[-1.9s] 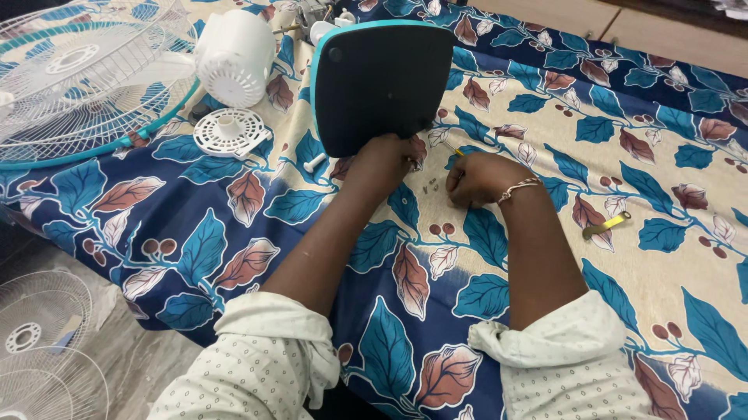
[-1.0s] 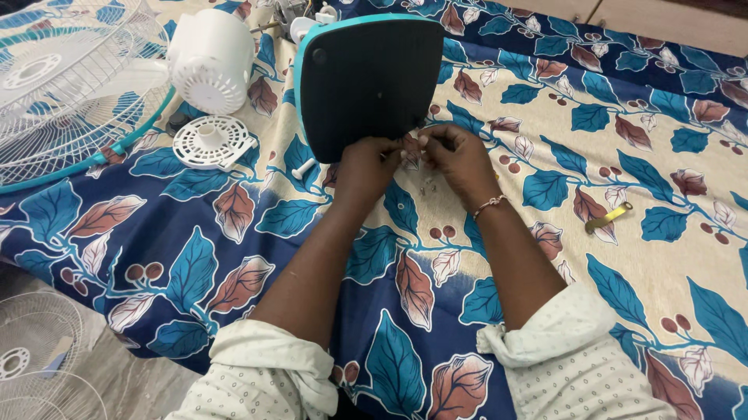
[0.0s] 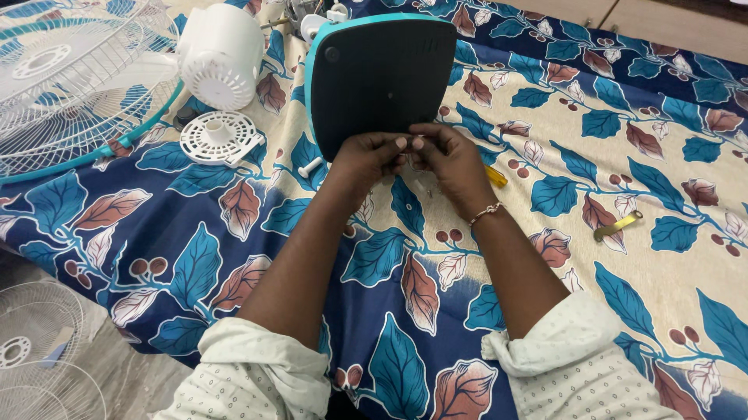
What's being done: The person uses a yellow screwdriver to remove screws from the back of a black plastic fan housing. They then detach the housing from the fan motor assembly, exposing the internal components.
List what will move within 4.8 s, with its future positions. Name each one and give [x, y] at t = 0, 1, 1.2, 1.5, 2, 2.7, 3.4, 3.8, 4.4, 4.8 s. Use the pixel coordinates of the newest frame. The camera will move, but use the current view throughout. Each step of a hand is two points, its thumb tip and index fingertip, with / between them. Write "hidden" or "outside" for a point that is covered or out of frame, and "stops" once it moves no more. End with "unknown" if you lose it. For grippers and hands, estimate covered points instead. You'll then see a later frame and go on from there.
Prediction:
black and teal fan base: [381, 84] [381, 88] [379, 85] [383, 86] [380, 84] [385, 72] [388, 71] [392, 62] [379, 69] [368, 59]
yellow screwdriver: [491, 173] [491, 173] [491, 173] [491, 173] [491, 173] [491, 173] [491, 173] [491, 173] [472, 169] [405, 155]
small metal screw: hidden hidden hidden hidden hidden [335, 149] [340, 143] [344, 136] hidden hidden
left hand: [402, 142]/[412, 144] [337, 152]/[300, 114] [337, 139]/[319, 121] [337, 134]/[322, 118] [339, 132]/[325, 121] [335, 120]/[328, 114] [336, 126]/[329, 108] [344, 141]/[325, 98] [325, 130]/[296, 90] [309, 118]/[283, 101]
right hand: [414, 141]/[411, 130] [423, 136]/[421, 133] [417, 136]/[415, 125] [405, 140]/[398, 135] [394, 147]/[390, 138] [346, 153]/[343, 145] [345, 144]/[345, 140] [353, 139]/[351, 133] [465, 181]/[497, 165] [419, 155]/[429, 150]

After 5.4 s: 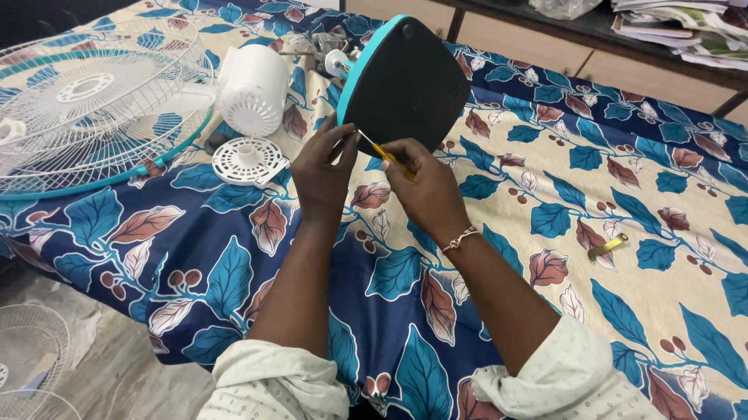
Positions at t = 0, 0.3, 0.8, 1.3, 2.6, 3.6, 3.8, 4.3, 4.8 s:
black and teal fan base: [404, 89] [405, 91] [405, 90] [403, 90] [398, 94] [392, 105] [392, 102] [392, 103] [391, 96]
yellow screwdriver: [389, 159] [390, 161] [382, 157] [384, 155] [360, 153] stops
left hand: [356, 139]/[348, 124] [357, 140]/[350, 124] [356, 142]/[351, 128] [355, 146]/[346, 132] [345, 144]/[336, 135] [341, 146]/[333, 136] stops
right hand: [384, 165]/[385, 152] [385, 165]/[385, 152] [386, 161]/[382, 156] [385, 154]/[378, 141] [362, 148]/[364, 152] [351, 154]/[353, 167] [357, 164]/[362, 154] [350, 146]/[347, 165] [355, 162]/[354, 152]

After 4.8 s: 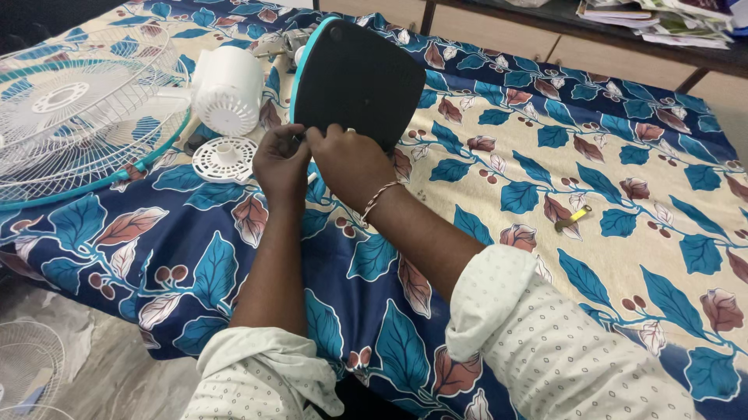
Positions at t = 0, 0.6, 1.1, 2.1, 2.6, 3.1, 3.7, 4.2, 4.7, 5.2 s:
black and teal fan base: [358, 86] [357, 85] [359, 86] [358, 86] [359, 88] [360, 86] [357, 89] [354, 92] [354, 104] [355, 105]
yellow screwdriver: [323, 143] [328, 144] [321, 143] [324, 145] [324, 146] [323, 147] [317, 150] [370, 153] [417, 153] [448, 165]
left hand: [310, 140]/[302, 129] [309, 136]/[300, 126] [311, 138]/[304, 127] [312, 137]/[305, 127] [312, 140]/[304, 128] [311, 140]/[305, 128] [314, 142]/[305, 133] [310, 145]/[297, 139] [314, 157]/[282, 142] [326, 166]/[287, 150]
right hand: [326, 152]/[324, 143] [327, 147]/[336, 143] [321, 144]/[326, 144] [323, 138]/[320, 154] [328, 153]/[330, 150] [318, 145]/[328, 139] [319, 151]/[325, 155] [375, 150]/[376, 153] [419, 154]/[416, 160] [449, 163]/[448, 167]

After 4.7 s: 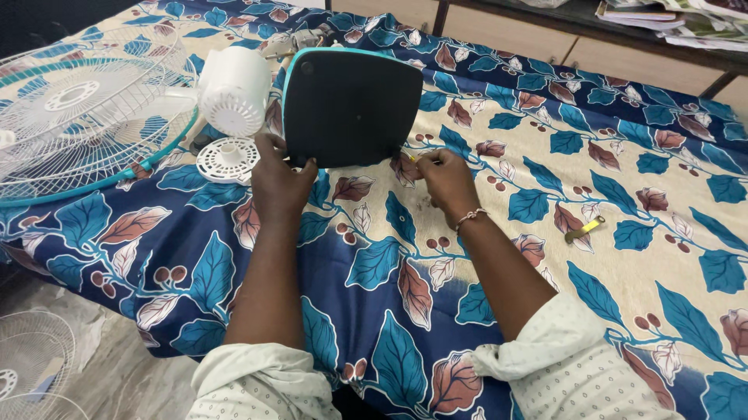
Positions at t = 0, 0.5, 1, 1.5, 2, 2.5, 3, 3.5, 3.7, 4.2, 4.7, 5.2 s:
yellow screwdriver: [417, 157] [450, 170] [451, 184] [441, 184] [452, 190] hidden hidden hidden hidden [450, 170] stops
left hand: [312, 160]/[279, 145] [324, 170]/[285, 153] [309, 185]/[290, 169] [287, 197]/[283, 186] [290, 193]/[289, 184] [288, 198]/[289, 186] [341, 201]/[342, 193] [365, 192]/[359, 188] [362, 186]/[361, 178] [388, 192]/[386, 182] [388, 191]/[388, 183] [386, 192]/[384, 189]
right hand: [419, 159]/[417, 165] [451, 169]/[451, 172] [443, 180]/[448, 177] [448, 188]/[451, 178] [441, 188]/[437, 183] [418, 210]/[412, 204] [408, 221]/[401, 210] [409, 199]/[405, 187] [412, 192]/[406, 180] [397, 187]/[396, 175] [395, 193]/[394, 183] [394, 196]/[389, 186]

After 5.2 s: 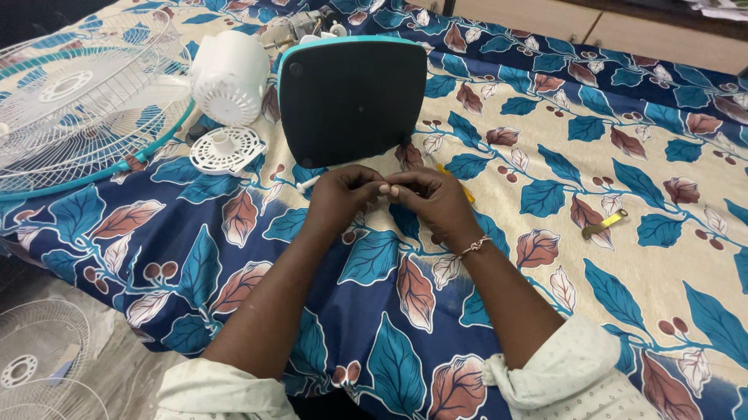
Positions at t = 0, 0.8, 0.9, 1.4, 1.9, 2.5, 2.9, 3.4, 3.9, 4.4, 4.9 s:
yellow screwdriver: [459, 187] [459, 187] [459, 187] [459, 187] [459, 187] [459, 187] [459, 187] [459, 187] [465, 180] [466, 119] [466, 68]
small metal screw: [388, 187] hidden hidden hidden [421, 55] [412, 52] hidden hidden hidden hidden hidden
left hand: [385, 186]/[383, 183] [387, 122]/[388, 116] [401, 83]/[399, 69] [409, 50]/[402, 35] [410, 47]/[400, 32] [405, 49]/[397, 34] [413, 57]/[394, 37] [410, 52]/[393, 33] [412, 56]/[392, 38] stops
right hand: [391, 191]/[387, 181] [419, 170]/[417, 167] [420, 171]/[419, 167] [440, 148]/[437, 145] [425, 63]/[423, 59] [417, 56]/[416, 52] [411, 55]/[418, 54] [416, 61]/[414, 55] [429, 172]/[452, 168] [446, 134]/[455, 138] [443, 96]/[440, 80]

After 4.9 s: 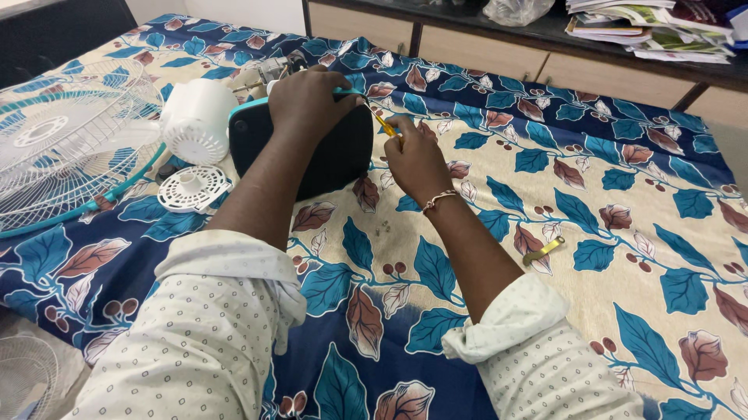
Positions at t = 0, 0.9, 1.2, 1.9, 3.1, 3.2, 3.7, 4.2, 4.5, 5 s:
yellow screwdriver: [388, 128] [387, 131] [383, 123] [385, 123] [384, 123] [382, 123] [377, 119] [375, 116] [381, 115] [372, 118]
right hand: [393, 140]/[391, 125] [383, 135]/[389, 127] [386, 124]/[388, 130] [382, 124]/[395, 122] [379, 126]/[391, 122] [379, 124]/[389, 119] [374, 123]/[384, 121] [381, 113]/[381, 125] [380, 116]/[388, 110] [376, 115]/[373, 126]

